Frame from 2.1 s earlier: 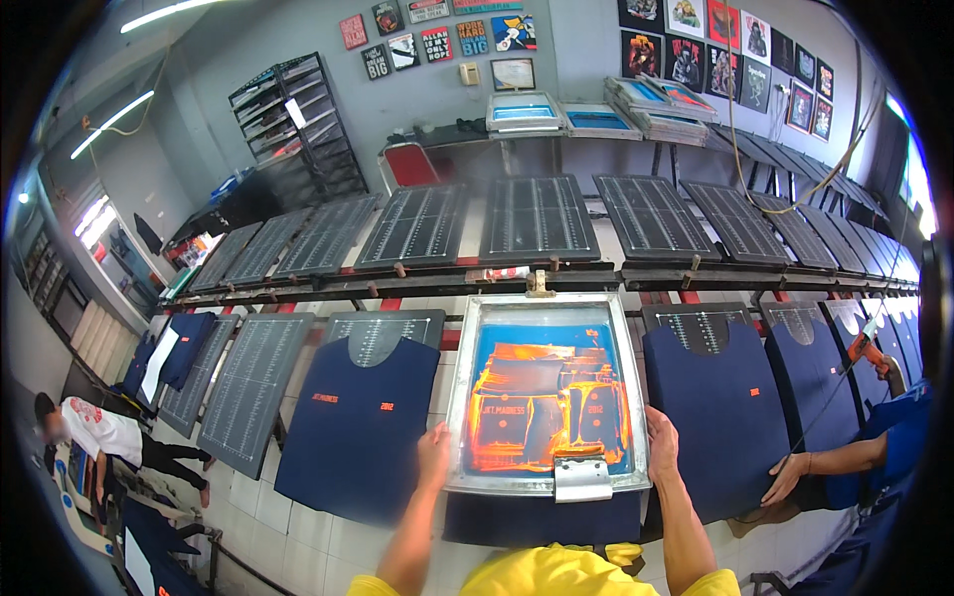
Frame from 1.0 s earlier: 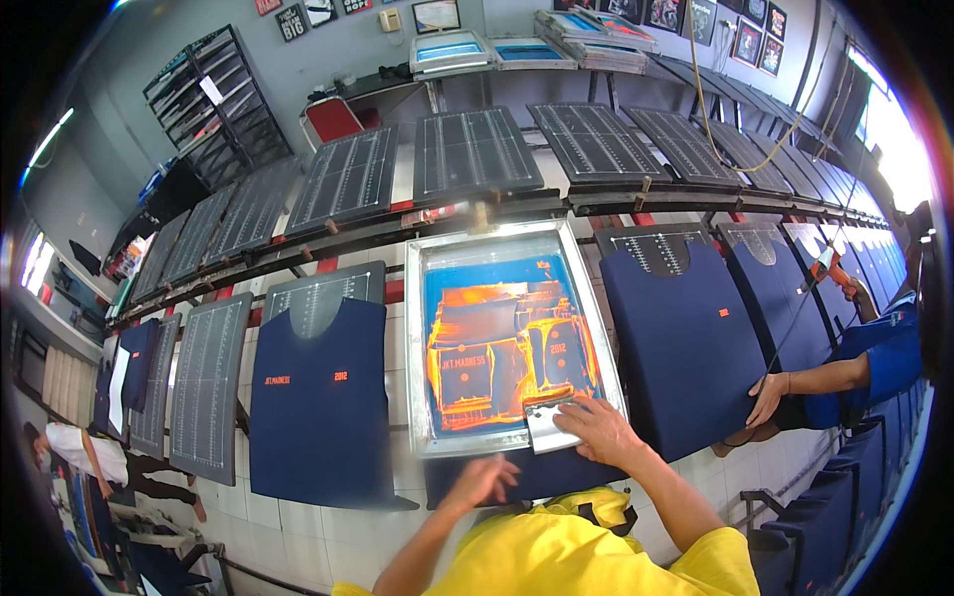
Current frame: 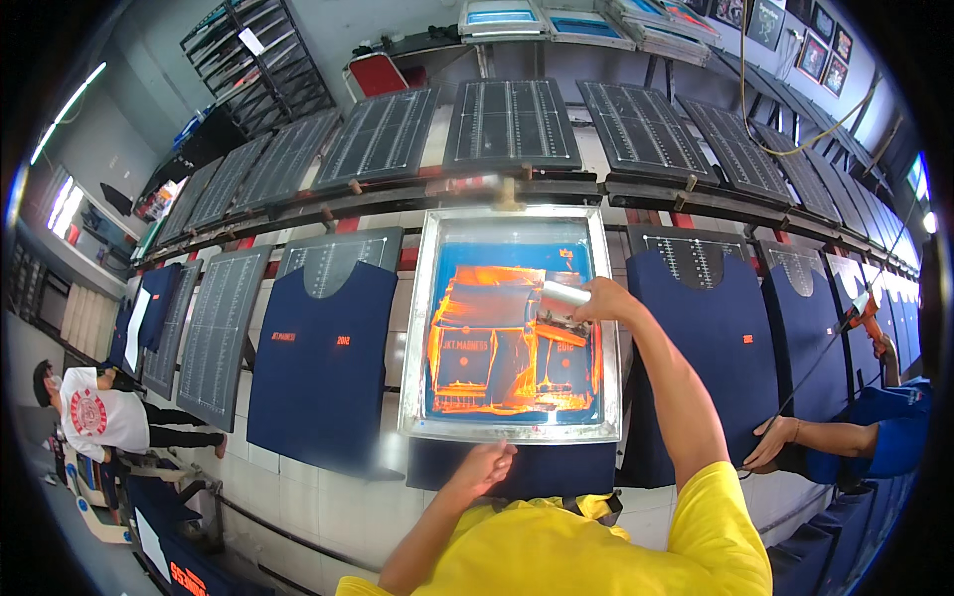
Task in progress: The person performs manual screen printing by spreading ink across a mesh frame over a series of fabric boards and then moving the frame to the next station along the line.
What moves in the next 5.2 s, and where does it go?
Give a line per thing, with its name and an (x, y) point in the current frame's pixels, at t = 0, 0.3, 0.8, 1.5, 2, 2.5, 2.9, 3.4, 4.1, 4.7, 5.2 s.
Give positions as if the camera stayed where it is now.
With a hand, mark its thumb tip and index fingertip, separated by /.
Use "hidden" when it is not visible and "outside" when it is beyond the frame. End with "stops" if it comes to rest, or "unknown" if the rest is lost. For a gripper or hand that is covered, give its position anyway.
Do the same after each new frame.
aluminium screen printing frame with blue mesh: (511, 320) (510, 323) (514, 322) (514, 322) (514, 322) (514, 322) (514, 322) (510, 323) (496, 322) (350, 336) (320, 326)
metal-handled squeegee: (566, 297) (563, 390) (558, 421) (559, 415) (558, 319) (545, 424) (541, 424) (543, 424) (541, 437) (386, 441) (350, 416)
left hand: (502, 438)/(515, 452) (503, 444)/(521, 451) (537, 436)/(550, 412) (540, 432)/(551, 410) (539, 324)/(543, 309) (529, 447)/(533, 424) (493, 422)/(497, 401) (401, 370)/(399, 361) (397, 372)/(398, 360) (283, 378)/(289, 366) (266, 359)/(273, 351)
right hand: (574, 323)/(579, 302) (579, 406)/(576, 385) (579, 439)/(573, 418) (584, 429)/(574, 411) (573, 331)/(572, 314) (560, 446)/(555, 417) (568, 440)/(572, 411) (616, 372)/(616, 356) (645, 379)/(622, 358) (473, 402)/(473, 377) (408, 373)/(414, 357)

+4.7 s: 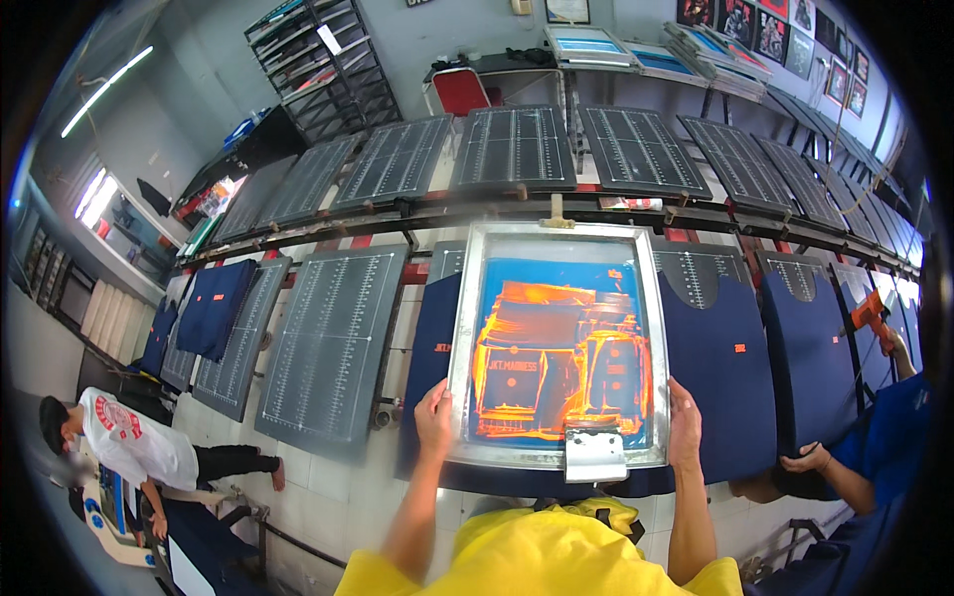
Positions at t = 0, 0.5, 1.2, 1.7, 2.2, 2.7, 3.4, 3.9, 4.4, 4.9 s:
aluminium screen printing frame with blue mesh: (559, 343) (504, 334) stops
metal-handled squeegee: (595, 454) (534, 434) (533, 426) (531, 426) (532, 420) (547, 342) (555, 368) (539, 422) (544, 332) (540, 393)
left hand: (446, 395)/(447, 381) (402, 374)/(406, 364) (404, 367)/(406, 359) (406, 367)/(404, 359) (489, 448)/(505, 459) (497, 437)/(504, 451) (489, 442)/(511, 450) (519, 432)/(529, 409) (523, 330)/(529, 320) (522, 410)/(528, 389)
right hand: (686, 401)/(670, 381) (622, 380)/(610, 366) (616, 375)/(608, 361) (590, 379)/(598, 361) (555, 446)/(540, 412) (561, 361)/(555, 339) (567, 388)/(568, 363) (565, 438)/(555, 416) (557, 341)/(558, 327) (567, 410)/(555, 388)

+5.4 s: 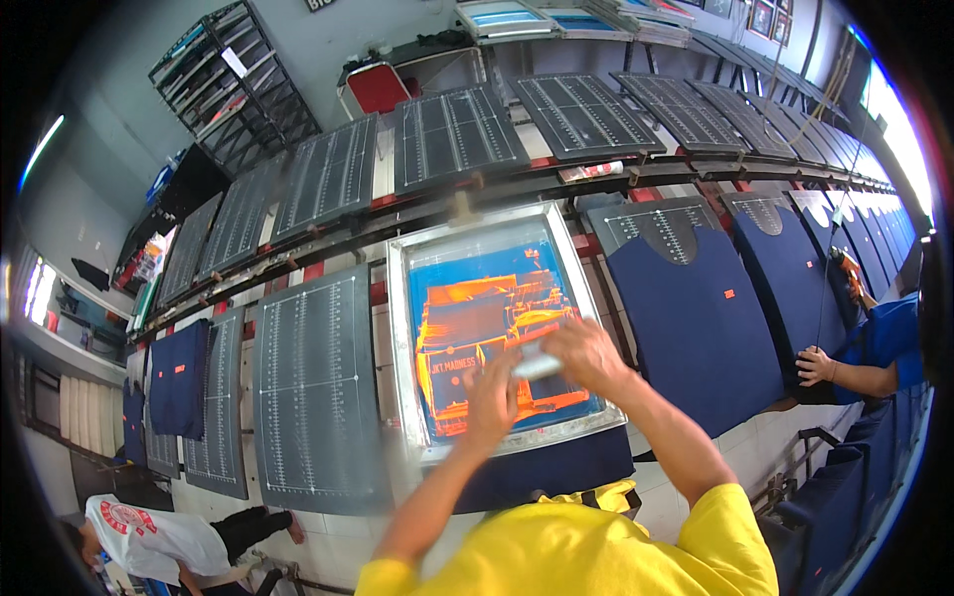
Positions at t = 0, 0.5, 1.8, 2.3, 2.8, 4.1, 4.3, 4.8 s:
aluminium screen printing frame with blue mesh: (496, 328) (496, 328) (541, 338) (701, 439) (735, 503) outside outside outside
metal-handled squeegee: (537, 359) (548, 424) (595, 454) (684, 566) outside (695, 595) outside outside
left hand: (517, 379)/(516, 359) (536, 454)/(537, 434) (414, 417)/(417, 399) (600, 471)/(597, 446) (638, 483)/(646, 460) (804, 525)/(804, 521) (805, 553)/(802, 552) (804, 575)/(797, 578)
right hand: (562, 360)/(549, 347) (557, 454)/(557, 421) (682, 378)/(663, 371) (773, 540)/(759, 522) outside/(730, 587) outside outside outside

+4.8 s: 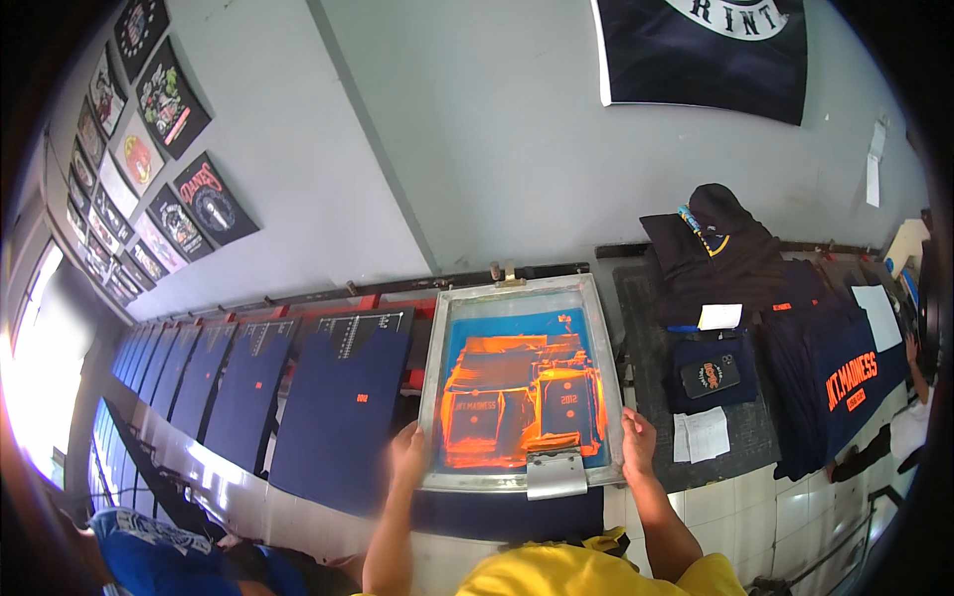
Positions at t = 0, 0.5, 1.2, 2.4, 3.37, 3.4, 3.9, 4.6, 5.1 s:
metal-handled squeegee: (556, 474) (547, 471) (537, 473) (539, 470) (557, 388) (557, 386) (567, 374) (555, 459) (557, 429)
left hand: (419, 429)/(424, 422) (416, 421)/(421, 415) (418, 423)/(422, 416) (414, 438)/(422, 434) (515, 485)/(521, 499) (515, 485)/(522, 499) (514, 485)/(518, 498) (535, 473)/(546, 457) (540, 443)/(546, 426)
right hand: (624, 418)/(622, 410) (614, 417)/(615, 410) (594, 418)/(608, 411) (553, 469)/(567, 440) (569, 405)/(568, 386) (569, 399)/(567, 381) (576, 387)/(585, 373) (579, 477)/(569, 455) (580, 441)/(570, 424)

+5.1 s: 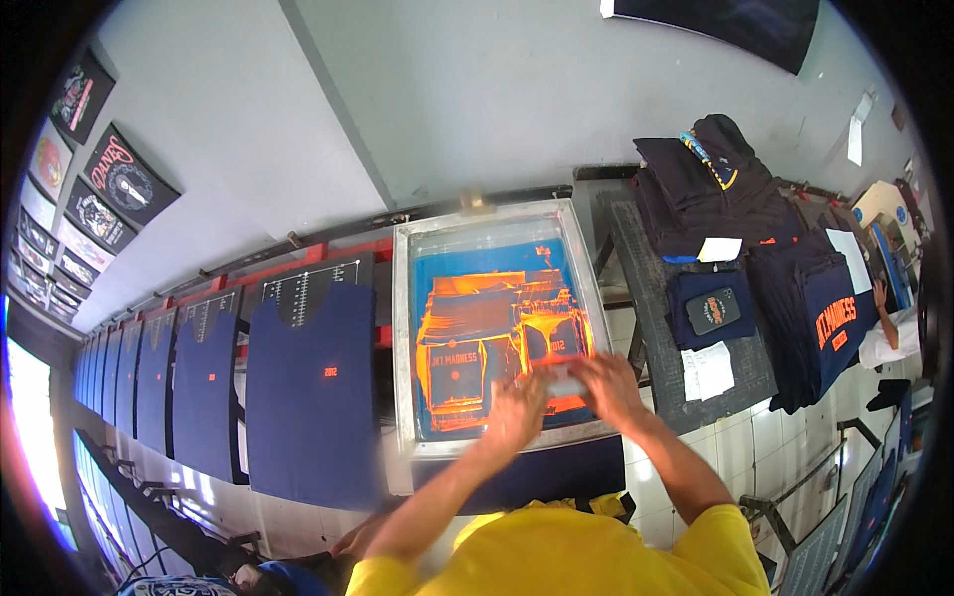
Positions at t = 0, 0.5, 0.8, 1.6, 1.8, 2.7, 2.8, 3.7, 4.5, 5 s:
aluminium screen printing frame with blue mesh: (499, 323) (499, 323) (499, 323) (499, 323) (498, 325) (496, 326) (488, 329) (334, 351) (323, 344) (330, 342)
metal-handled squeegee: (560, 380) (548, 318) (549, 378) (562, 421) (558, 424) (568, 429) (562, 434) (380, 455) (364, 441) (372, 441)
left hand: (544, 399)/(550, 379) (533, 331)/(534, 316) (526, 396)/(537, 373) (461, 411)/(456, 388) (396, 394)/(386, 378) (398, 390)/(398, 377) (392, 396)/(392, 386) (273, 413)/(282, 409) (263, 395)/(272, 388) (269, 394)/(277, 389)
right hand: (586, 390)/(574, 373) (571, 323)/(561, 313) (569, 386)/(562, 373) (590, 401)/(597, 376) (615, 366)/(610, 349) (661, 362)/(626, 344) (657, 366)/(623, 345) (428, 412)/(428, 383) (415, 403)/(418, 375) (413, 399)/(418, 374)

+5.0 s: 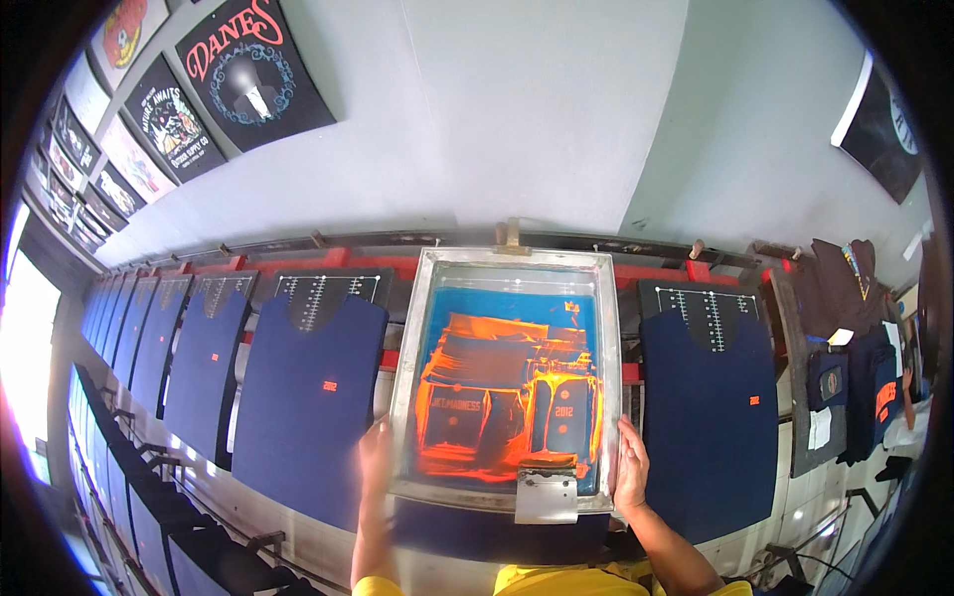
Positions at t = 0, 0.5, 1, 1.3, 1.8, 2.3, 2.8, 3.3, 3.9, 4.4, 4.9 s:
aluminium screen printing frame with blue mesh: (510, 375) (503, 376) (504, 377) (501, 383) stops
metal-handled squeegee: (546, 496) (541, 495) (537, 492) (529, 493) (538, 461) (546, 372) (555, 468) (553, 483) (545, 486) (550, 381) (536, 489)
left hand: (384, 423)/(387, 417) (376, 422)/(384, 415) (361, 440)/(365, 432) (457, 518)/(471, 528) (498, 506)/(510, 520) (502, 507)/(511, 520) (502, 507)/(519, 515) (532, 504)/(544, 479) (521, 507)/(533, 483) (525, 391)/(532, 372) (512, 513)/(526, 490)
right hand: (630, 450)/(619, 424) (623, 445)/(615, 418) (596, 441)/(610, 418) (548, 532)/(542, 498) (554, 481)/(553, 459) (557, 393)/(566, 372) (572, 486)/(567, 462) (580, 500)/(569, 478) (568, 505)/(560, 482) (570, 388)/(566, 381) (550, 508)/(548, 483)

